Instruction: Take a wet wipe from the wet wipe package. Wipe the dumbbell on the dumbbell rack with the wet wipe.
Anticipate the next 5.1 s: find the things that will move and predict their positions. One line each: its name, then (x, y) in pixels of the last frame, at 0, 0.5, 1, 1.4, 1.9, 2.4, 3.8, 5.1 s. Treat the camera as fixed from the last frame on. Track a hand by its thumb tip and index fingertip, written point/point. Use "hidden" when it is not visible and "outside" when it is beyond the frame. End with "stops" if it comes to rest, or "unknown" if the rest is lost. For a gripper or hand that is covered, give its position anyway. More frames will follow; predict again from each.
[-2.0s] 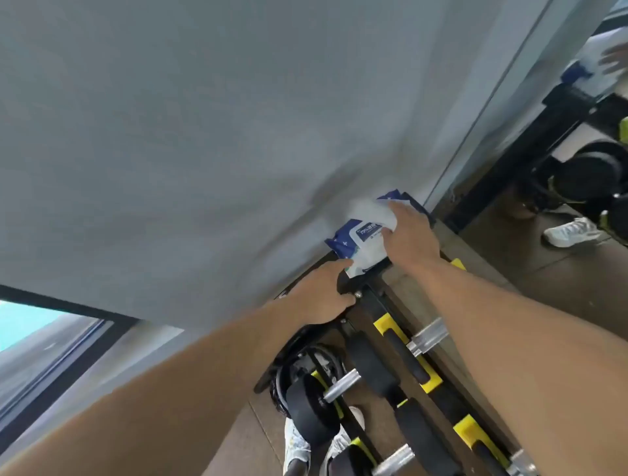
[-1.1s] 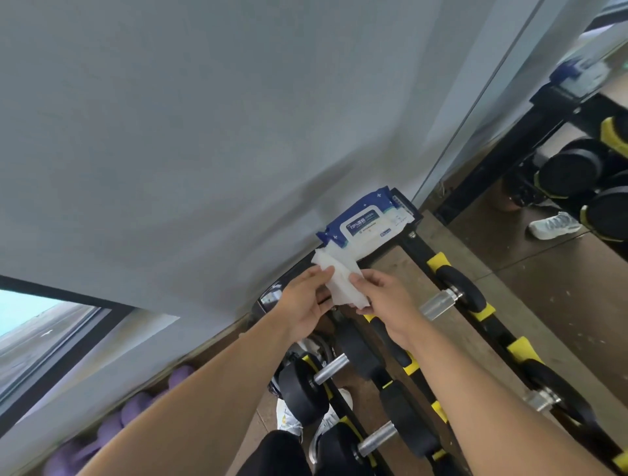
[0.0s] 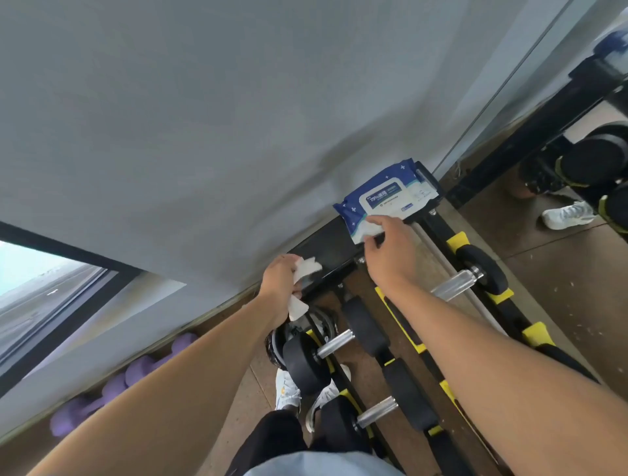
white wet wipe: (302, 281) (344, 266) (358, 263) (358, 263) (358, 264) (357, 263) (321, 246) (360, 396)
white wet wipe: hidden hidden hidden hidden hidden (376, 217) (393, 244) (406, 350)
left hand: (292, 269)/(301, 262) (372, 230)/(352, 199) (379, 218)/(357, 196) (367, 206)/(354, 193) (364, 206)/(353, 191) (366, 208)/(355, 193) (372, 226)/(379, 196) (403, 333)/(405, 353)
right hand: (367, 235)/(368, 216) (400, 207)/(369, 183) (385, 178)/(394, 188) (390, 199)/(399, 211) (389, 194)/(386, 195) (378, 200)/(374, 205) (409, 217)/(395, 213) (396, 383)/(413, 357)

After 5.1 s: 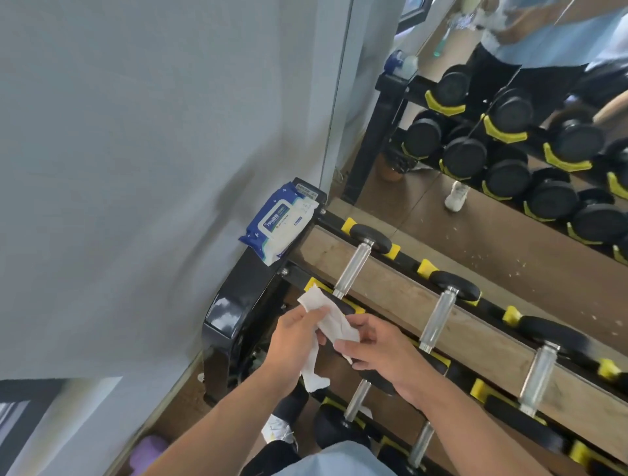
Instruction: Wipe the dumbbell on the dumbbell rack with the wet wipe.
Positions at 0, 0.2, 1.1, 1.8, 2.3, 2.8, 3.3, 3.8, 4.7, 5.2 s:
white wet wipe: (312, 371) (330, 382) (347, 386) (323, 304) (320, 295) (313, 309) (285, 291) (302, 272) (305, 268) (308, 268)
white wet wipe: (331, 316) (347, 315) (380, 334) (362, 273) (345, 247) (336, 243) (335, 236) (341, 280) (388, 273) (353, 293)
left hand: (325, 305)/(332, 320) (338, 315)/(349, 331) (355, 321)/(361, 323) (361, 262)/(366, 265) (308, 291)/(319, 288) (306, 309)/(307, 305) (295, 292)/(289, 279) (313, 272)/(318, 266) (318, 273)/(327, 271) (321, 274)/(332, 275)
right hand: (331, 343)/(338, 319) (362, 331)/(357, 331) (389, 329)/(387, 327) (371, 266)/(352, 267) (361, 253)/(348, 244) (356, 251)/(340, 240) (343, 233)/(340, 232) (345, 279)/(338, 280) (382, 275)/(398, 279) (357, 290)/(352, 297)

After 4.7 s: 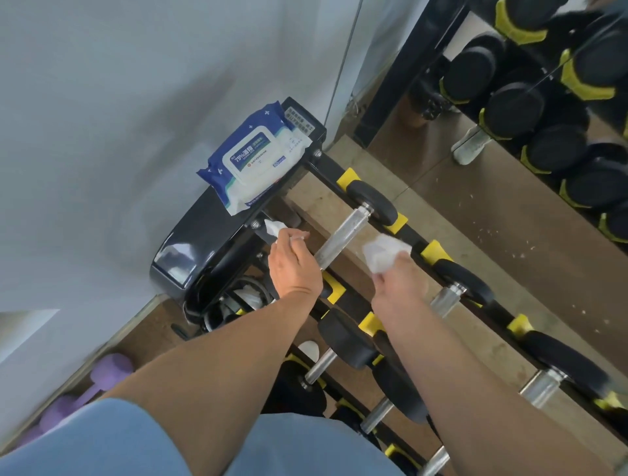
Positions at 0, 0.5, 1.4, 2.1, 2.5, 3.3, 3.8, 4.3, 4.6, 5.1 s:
white wet wipe: (277, 229) (281, 229) (258, 279) (367, 379) (387, 364) (394, 300) (379, 297) (375, 293) (363, 292) (351, 296)
white wet wipe: (384, 252) (334, 269) (389, 321) (484, 345) (446, 368) (436, 341) (439, 305) (462, 306) (474, 317) (421, 316)
left hand: (291, 239)/(306, 236) (297, 241)/(312, 243) (283, 303)/(288, 288) (394, 391)/(398, 379) (425, 358)/(414, 354) (424, 315)/(417, 312) (398, 311)/(403, 309) (389, 308)/(397, 306) (385, 309)/(386, 299) (372, 312)/(373, 299)
right hand: (375, 256)/(394, 261) (340, 267)/(331, 274) (401, 334)/(401, 325) (484, 352)/(477, 336) (452, 373)/(445, 354) (454, 326)/(444, 325) (452, 306)/(444, 300) (467, 313)/(459, 312) (494, 326)/(483, 311) (418, 343)/(415, 346)

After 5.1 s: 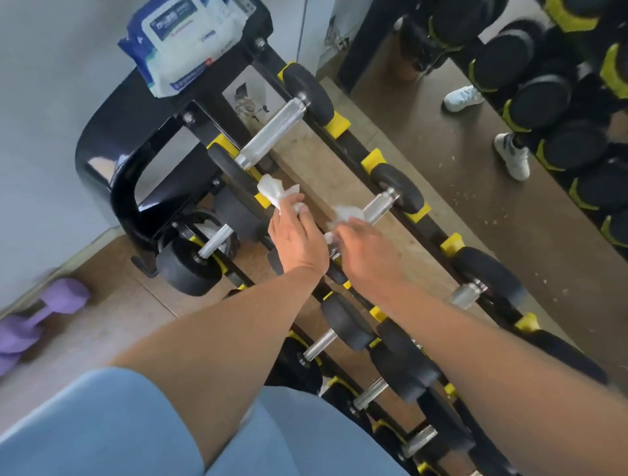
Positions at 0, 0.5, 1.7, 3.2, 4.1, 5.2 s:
white wet wipe: (277, 191) (280, 191) (292, 188) (302, 184) (407, 421) (409, 271)
white wet wipe: (346, 215) (365, 204) (393, 219) (405, 330) (462, 446) (452, 297)
left hand: (297, 209)/(302, 200) (298, 208)/(306, 199) (307, 218)/(317, 201) (335, 222)/(330, 197) (442, 442)/(429, 415) (451, 299)/(436, 280)
right hand: (340, 243)/(337, 245) (365, 230)/(357, 225) (395, 212)/(394, 220) (416, 325)/(409, 319) (482, 452)/(481, 447) (471, 300)/(464, 301)

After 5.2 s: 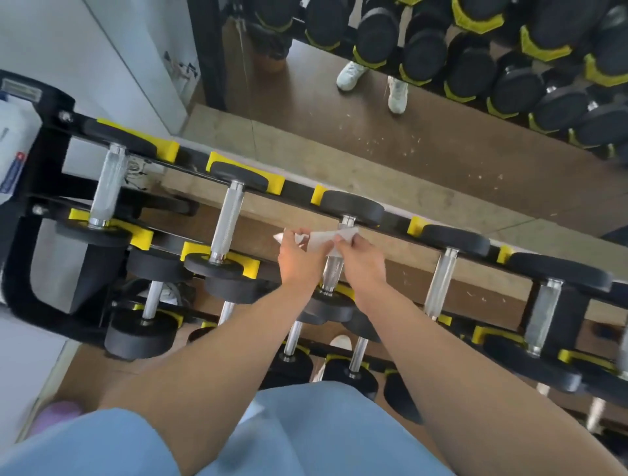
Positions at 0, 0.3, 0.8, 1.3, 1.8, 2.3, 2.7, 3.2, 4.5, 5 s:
white wet wipe: (284, 238) (268, 258) (258, 262) (257, 264) (259, 262) (260, 261) (262, 260) (263, 259) (270, 255) (274, 253)
white wet wipe: (330, 239) (338, 239) (329, 244) (326, 248) (322, 254) (324, 249) (312, 218) (308, 209) (389, 244) (347, 275)
left hand: (328, 242)/(311, 233) (298, 250)/(296, 256) (281, 263)/(286, 258) (280, 267)/(285, 261) (283, 264)/(288, 259) (285, 264)/(292, 259) (287, 264)/(294, 259) (287, 264)/(295, 260) (291, 265)/(299, 260) (293, 263)/(302, 259)
right hand: (341, 234)/(344, 237) (353, 233)/(350, 237) (339, 240)/(327, 232) (338, 257)/(324, 256) (336, 268)/(331, 270) (340, 258)/(329, 254) (332, 233)/(318, 225) (319, 217)/(316, 215) (401, 230)/(394, 242) (358, 278)/(361, 284)

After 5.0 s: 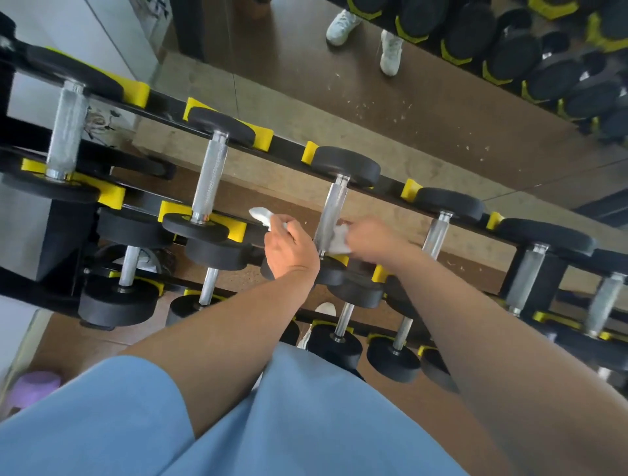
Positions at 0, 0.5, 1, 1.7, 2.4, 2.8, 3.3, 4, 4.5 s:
white wet wipe: (262, 215) (263, 214) (264, 215) (260, 217) (258, 219) (366, 303) (439, 355) (372, 277) (371, 256)
white wet wipe: (339, 238) (334, 251) (335, 254) (332, 182) (349, 248) (412, 308) (478, 364) (482, 268) (430, 231)
left hand: (283, 225)/(291, 222) (285, 225)/(294, 223) (285, 225)/(293, 223) (284, 225)/(291, 221) (282, 224)/(290, 221) (392, 303)/(379, 297) (466, 351)/(463, 358) (412, 265)/(407, 275) (402, 255)/(398, 258)
right hand: (351, 241)/(353, 248) (348, 259)/(347, 263) (351, 260)/(353, 271) (352, 195)/(345, 203) (364, 253)/(351, 244) (434, 305)/(424, 306) (501, 362)/(465, 358) (501, 252)/(478, 254) (449, 233)/(428, 227)

